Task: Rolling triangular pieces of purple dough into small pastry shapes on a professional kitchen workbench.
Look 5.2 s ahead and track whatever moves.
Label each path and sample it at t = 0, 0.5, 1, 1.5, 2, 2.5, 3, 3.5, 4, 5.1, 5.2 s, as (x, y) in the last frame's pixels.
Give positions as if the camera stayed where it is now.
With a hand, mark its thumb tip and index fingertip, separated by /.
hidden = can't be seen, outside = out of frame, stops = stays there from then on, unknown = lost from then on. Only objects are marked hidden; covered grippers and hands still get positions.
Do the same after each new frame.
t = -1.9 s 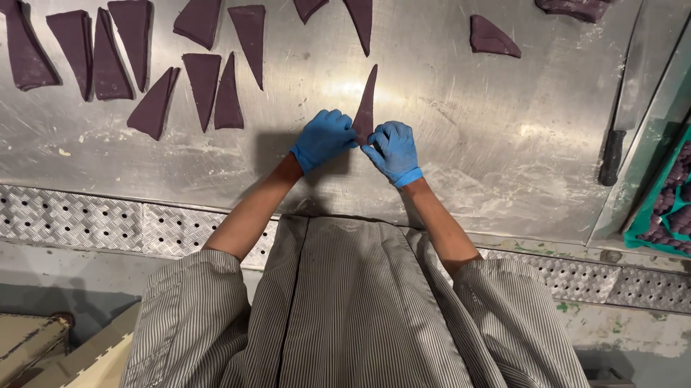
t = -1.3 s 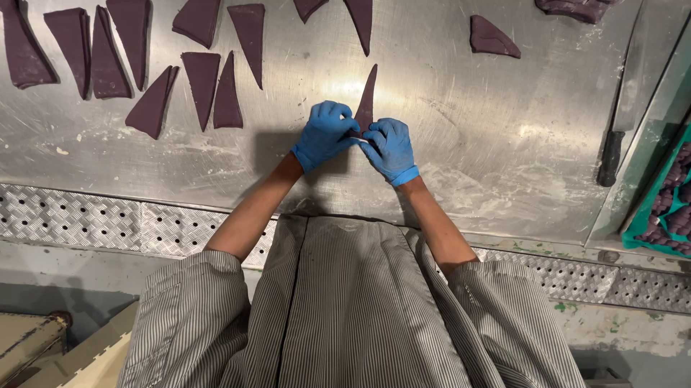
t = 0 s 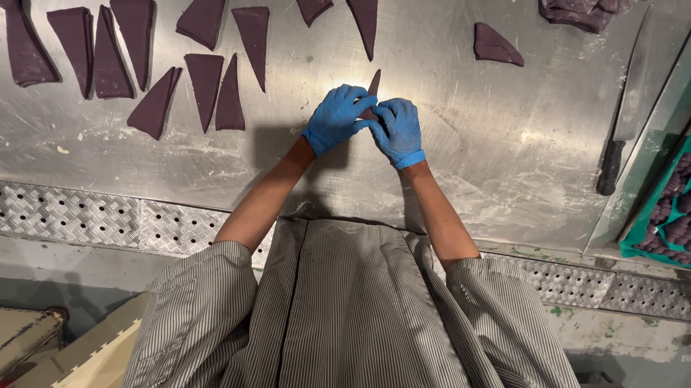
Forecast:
purple dough triangle: (369, 108) (377, 94) (399, 86) (459, 106) (548, 138) (651, 158) outside outside hidden hidden hidden
purple dough triangle: (365, 19) (365, 19) (365, 19) (365, 19) (365, 19) (365, 19) (365, 19) (365, 19) (365, 19) (408, 78) (403, 85)
left hand: (374, 120)/(373, 101) (373, 95)/(383, 74) (392, 86)/(405, 83) (449, 107)/(458, 100) (546, 136)/(552, 130) (641, 143)/(642, 136) (570, 125)/(559, 133) (469, 138)/(470, 136) (356, 86)/(350, 67) (392, 52)/(407, 44) (399, 66)/(408, 61)
right hand: (368, 122)/(375, 107) (379, 101)/(390, 80) (408, 95)/(415, 63) (468, 115)/(481, 85) (561, 147)/(577, 122) (673, 169)/(680, 149) outside outside (585, 169)/(604, 161) (438, 171)/(430, 162) (427, 132)/(401, 129)

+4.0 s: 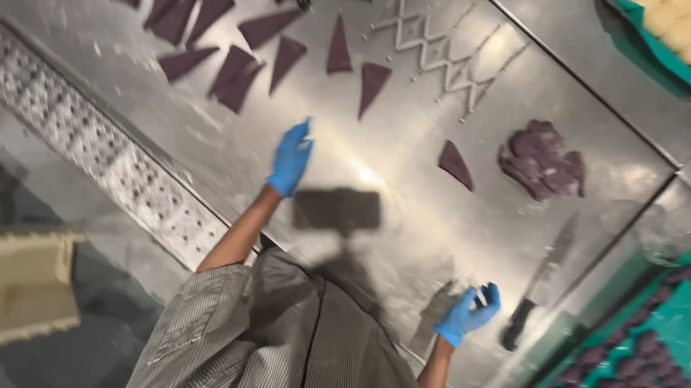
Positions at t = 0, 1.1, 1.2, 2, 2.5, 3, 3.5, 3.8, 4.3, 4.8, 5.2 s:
purple dough triangle: (373, 83) (350, 119) (343, 121) (332, 110) (330, 109) (310, 125) (325, 156) (310, 188) (308, 171) (306, 165) (304, 163)
purple dough triangle: hidden hidden hidden (313, 96) (339, 108) (452, 183) (372, 183) stops
left hand: (310, 143)/(311, 127) (347, 130)/(359, 128) (349, 143)/(356, 141) (341, 122)/(343, 104) (322, 105)/(329, 105) (310, 124)/(316, 120) (327, 164)/(330, 153) (309, 205)/(313, 198) (316, 228)/(316, 190) (317, 234)/(314, 194) (313, 228)/(314, 191)
right hand: (476, 289)/(492, 287) (353, 241)/(350, 233) (355, 204)/(336, 196) (344, 118)/(342, 117) (383, 132)/(376, 133) (476, 185)/(472, 188) (368, 166)/(335, 165) (328, 174)/(320, 171) (321, 160)/(314, 162) (326, 141)/(318, 144) (332, 131)/(330, 127)

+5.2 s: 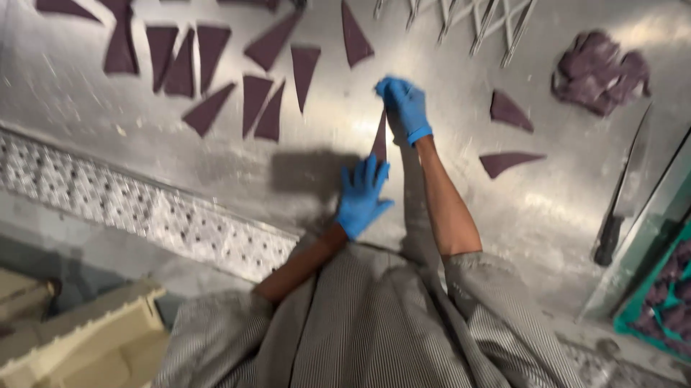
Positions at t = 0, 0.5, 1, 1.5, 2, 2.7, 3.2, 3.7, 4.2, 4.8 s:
purple dough triangle: (379, 143) (379, 167) (375, 163) (373, 160) (369, 160) (374, 156) (372, 158) (372, 154) (374, 152) (396, 161)
left hand: (392, 204)/(385, 166) (361, 189)/(362, 173) (351, 177)/(359, 173) (361, 170)/(363, 159) (362, 186)/(360, 175) (370, 181)/(367, 169) (371, 180)/(369, 165) (372, 174)/(371, 162) (376, 155)/(379, 144) (387, 154)/(397, 148)
right hand: (389, 93)/(385, 87) (380, 186)/(391, 167) (382, 185)/(384, 177) (380, 177)/(386, 167) (372, 185)/(379, 176) (372, 180)/(376, 171) (374, 177)/(377, 169) (372, 174)/(377, 163) (387, 157)/(397, 139) (405, 161)/(416, 131)

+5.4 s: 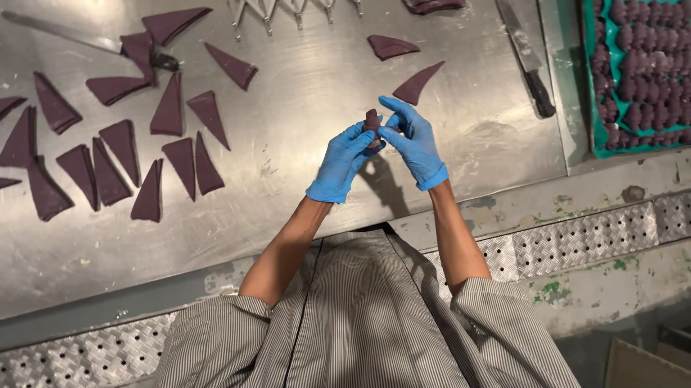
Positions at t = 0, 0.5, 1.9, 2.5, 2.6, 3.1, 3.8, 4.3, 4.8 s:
purple dough triangle: (373, 128) (529, 111) outside outside outside hidden hidden hidden hidden
purple dough triangle: (416, 85) (416, 85) (416, 85) (430, 49) (432, 60) (443, 85) (422, 154) (418, 151) (415, 141)
left hand: (369, 134)/(376, 122) (493, 116)/(497, 107) (490, 65)/(484, 69) (417, 74)/(405, 53) (415, 78)/(407, 60) (446, 82)/(441, 82) (429, 163)/(421, 162) (446, 192)/(421, 172) (456, 177)/(424, 154)
right hand: (382, 131)/(384, 99) (506, 118)/(510, 92) outside outside outside (534, 92)/(514, 102) (417, 131)/(404, 135) (406, 131)/(397, 138) (396, 117)/(388, 124)

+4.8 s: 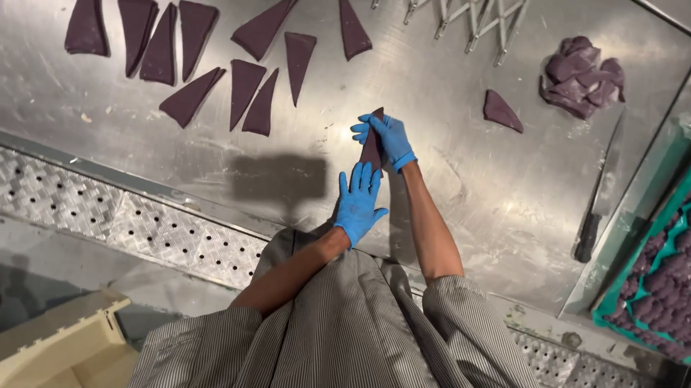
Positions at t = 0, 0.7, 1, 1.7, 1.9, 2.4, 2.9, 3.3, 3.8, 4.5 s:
left hand: (388, 208)/(375, 168) (360, 192)/(356, 160) (354, 186)/(354, 166) (353, 173)/(350, 166) (356, 171)/(353, 159) (354, 184)/(349, 174) (361, 165)/(356, 157) (362, 173)/(358, 166) (367, 162)/(363, 154) (375, 157)/(379, 130)
right hand: (373, 114)/(361, 116) (375, 157)/(383, 132) (375, 179)/(384, 152) (371, 175)/(373, 166) (372, 174)/(373, 166) (367, 183)/(370, 172) (369, 165)/(375, 158) (367, 168)/(369, 158) (366, 166)/(369, 155) (372, 151)/(377, 141)

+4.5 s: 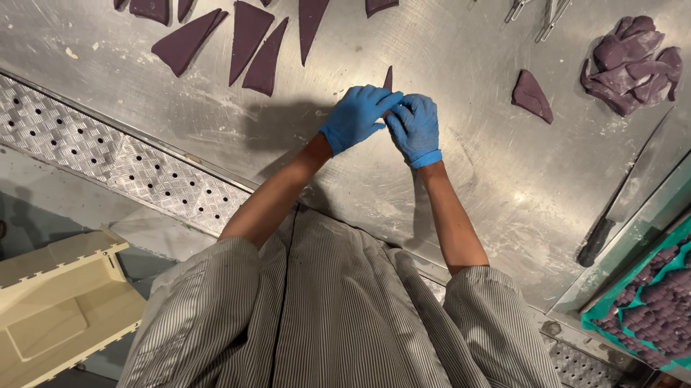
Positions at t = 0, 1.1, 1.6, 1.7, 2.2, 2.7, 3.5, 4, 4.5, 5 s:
purple dough triangle: (388, 102) (468, 152) (552, 252) (571, 267) (609, 276) outside outside hidden hidden hidden
purple dough triangle: (380, 5) (380, 5) (380, 5) (380, 5) hidden hidden hidden (508, 22) outside (638, 285)
left hand: (389, 124)/(397, 93) (460, 151)/(469, 146) (553, 248)/(557, 244) (567, 264)/(568, 258) (610, 269)/(607, 266) (602, 250)/(592, 244) (526, 162)/(516, 145) (444, 21)/outside outside (502, 206)/(504, 182)
right hand: (386, 117)/(392, 106) (471, 163)/(496, 137) (558, 258)/(581, 240) (578, 276)/(601, 260) (610, 283)/(608, 268) outside outside unknown

